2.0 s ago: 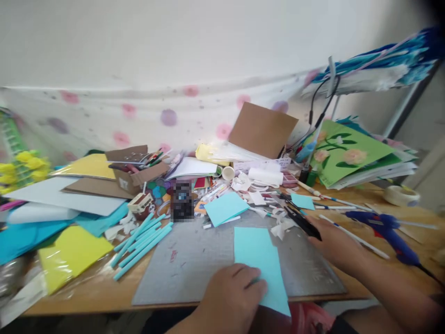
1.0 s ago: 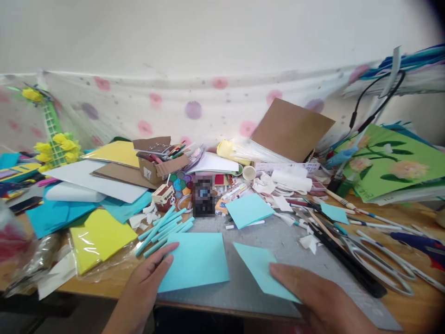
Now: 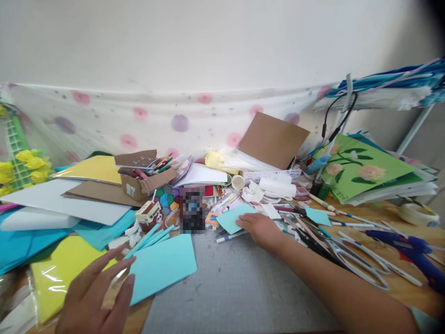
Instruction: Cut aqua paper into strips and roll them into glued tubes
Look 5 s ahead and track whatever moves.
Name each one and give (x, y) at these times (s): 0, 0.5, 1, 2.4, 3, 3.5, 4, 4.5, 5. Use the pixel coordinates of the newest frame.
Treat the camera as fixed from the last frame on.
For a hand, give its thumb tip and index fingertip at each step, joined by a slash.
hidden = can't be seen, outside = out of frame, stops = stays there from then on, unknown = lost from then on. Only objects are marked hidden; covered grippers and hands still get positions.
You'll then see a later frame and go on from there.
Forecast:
black utility knife: (316, 247) (316, 247) (316, 247) (346, 298) outside outside outside outside outside
folded aqua paper piece: (235, 218) (261, 291) (261, 273) hidden (263, 281) (268, 298) (268, 300) (269, 300) (266, 293)
left hand: (134, 275)/(135, 260) outside/(261, 279) (265, 315)/(265, 296) unknown
right hand: (241, 234)/(237, 223) (307, 248)/(290, 236) (327, 248)/(327, 239) (384, 322)/(354, 287) outside/(354, 329) unknown

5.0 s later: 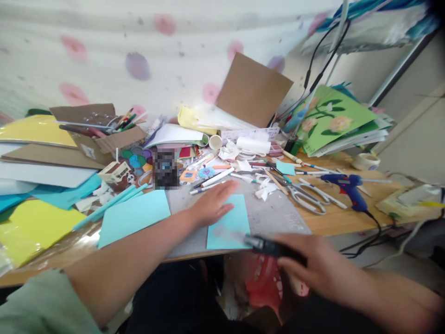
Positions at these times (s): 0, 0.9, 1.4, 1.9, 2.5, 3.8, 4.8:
black utility knife: (271, 248) (290, 198) stops
folded aqua paper piece: (229, 225) (232, 225) (230, 241) (255, 195) (241, 211) (231, 214) (227, 210)
left hand: (234, 209)/(238, 196) (216, 243)/(229, 232) unknown
right hand: (282, 254)/(272, 244) (261, 256)/(239, 212) (249, 250)/(228, 241) (252, 184)/(249, 185) (252, 213)/(244, 216) (245, 216)/(243, 214) (242, 202)/(236, 201)

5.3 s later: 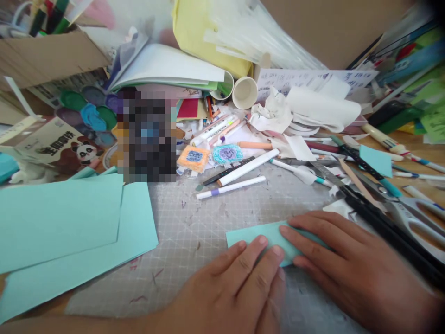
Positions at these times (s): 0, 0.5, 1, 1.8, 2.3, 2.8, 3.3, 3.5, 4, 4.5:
black utility knife: (393, 232) (393, 232) (393, 232) (393, 232) (393, 232) (372, 214) (399, 222) (407, 260) (366, 322) (355, 333)
folded aqua paper piece: (271, 243) (270, 241) (268, 239) (277, 234) (272, 237) (251, 244) (279, 255) (274, 246) (282, 303) (283, 302)
left hand: (269, 313)/(282, 284) (266, 302)/(276, 271) (262, 292)/(277, 265) (260, 318)/(274, 260) outside/(264, 266) (213, 314)/(234, 274) (264, 281)/(271, 234) (278, 262)/(283, 226) (291, 312)/(286, 277) (277, 294)/(310, 296)
right hand: (299, 257)/(282, 238) (297, 255)/(280, 234) (295, 250)/(280, 230) (301, 296)/(283, 255) (334, 282)/(314, 247) (374, 227)/(358, 204) (421, 246)/(409, 216) outside/(423, 255) outside outside

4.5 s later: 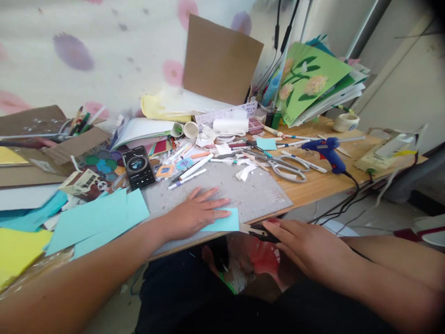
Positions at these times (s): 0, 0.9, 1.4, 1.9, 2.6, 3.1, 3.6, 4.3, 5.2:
black utility knife: (268, 234) (251, 244) (209, 296) (275, 229) (277, 235) (277, 231) (275, 237) (247, 243) (208, 284)
folded aqua paper piece: (216, 221) (214, 225) (216, 224) (216, 223) (215, 223) (208, 228) (204, 228) (214, 222) (215, 223)
left hand: (212, 218)/(230, 215) (214, 222)/(229, 216) (215, 223)/(228, 215) (211, 247)/(218, 213) (211, 242)/(217, 209) (208, 224)/(213, 213) (207, 223)/(213, 212) (211, 216)/(215, 204) (212, 213)/(218, 203)
right hand: (284, 244)/(264, 226) (269, 251)/(250, 233) (237, 296)/(212, 279) (291, 240)/(272, 222) (293, 245)/(277, 224) (291, 243)/(276, 218) (296, 253)/(279, 226) (263, 255)/(249, 238) (236, 279)/(216, 268)

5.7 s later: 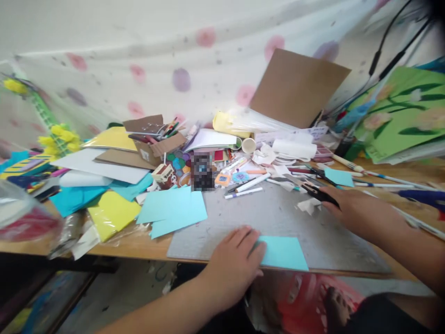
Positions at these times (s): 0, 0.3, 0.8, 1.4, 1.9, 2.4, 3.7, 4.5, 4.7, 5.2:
black utility knife: (320, 195) (313, 200) (313, 202) (315, 202) (338, 214) stops
aqua paper sheet: (184, 215) (184, 215) (184, 215) (199, 216) (213, 203) (249, 230) stops
folded aqua paper piece: (275, 252) (267, 239) (225, 176) stops
aqua paper sheet: (165, 204) (165, 204) (165, 204) (182, 217) (195, 205) (258, 230) (259, 237) stops
left hand: (263, 275)/(266, 250) (242, 240)/(252, 232) (204, 191)/(202, 174) (180, 240)/(184, 210) (185, 222)/(196, 209) (255, 252)/(258, 247) (242, 249)/(241, 237) (248, 263)/(262, 248) (249, 262)/(261, 248) (255, 260)/(261, 248)
right hand: (325, 200)/(319, 192) (317, 203)/(309, 195) (314, 205)/(308, 194) (310, 204)/(303, 189) (282, 230)/(273, 210) (288, 255)/(279, 255) (296, 241)/(277, 232) (278, 246)/(269, 230) (277, 244)/(268, 230) (274, 243)/(268, 227)

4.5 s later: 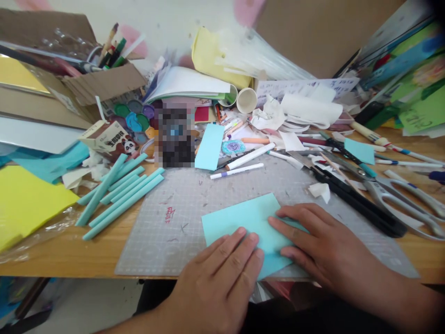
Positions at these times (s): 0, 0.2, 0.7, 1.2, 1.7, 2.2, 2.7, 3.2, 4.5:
black utility knife: (358, 201) (358, 201) (358, 201) (358, 201) (358, 201) (341, 186) (407, 224) (367, 297) (280, 288)
aqua paper sheet: (268, 249) (268, 247) (266, 248) (268, 250) (264, 251) (307, 267) (304, 266) (299, 278) (274, 268)
left hand: (242, 282)/(263, 257) (243, 277)/(262, 256) (253, 275)/(260, 253) (262, 287)/(259, 245) (224, 300)/(240, 261) (275, 252)/(276, 216) (281, 252)/(271, 238) (267, 240)/(292, 239) (270, 253)/(286, 238)
right hand: (283, 248)/(270, 225) (283, 247)/(270, 225) (280, 247)/(271, 221) (285, 288)/(266, 249) (319, 267)/(299, 243) (350, 191)/(347, 179) (440, 247)/(410, 217) outside/(384, 291) (312, 333)/(289, 291)

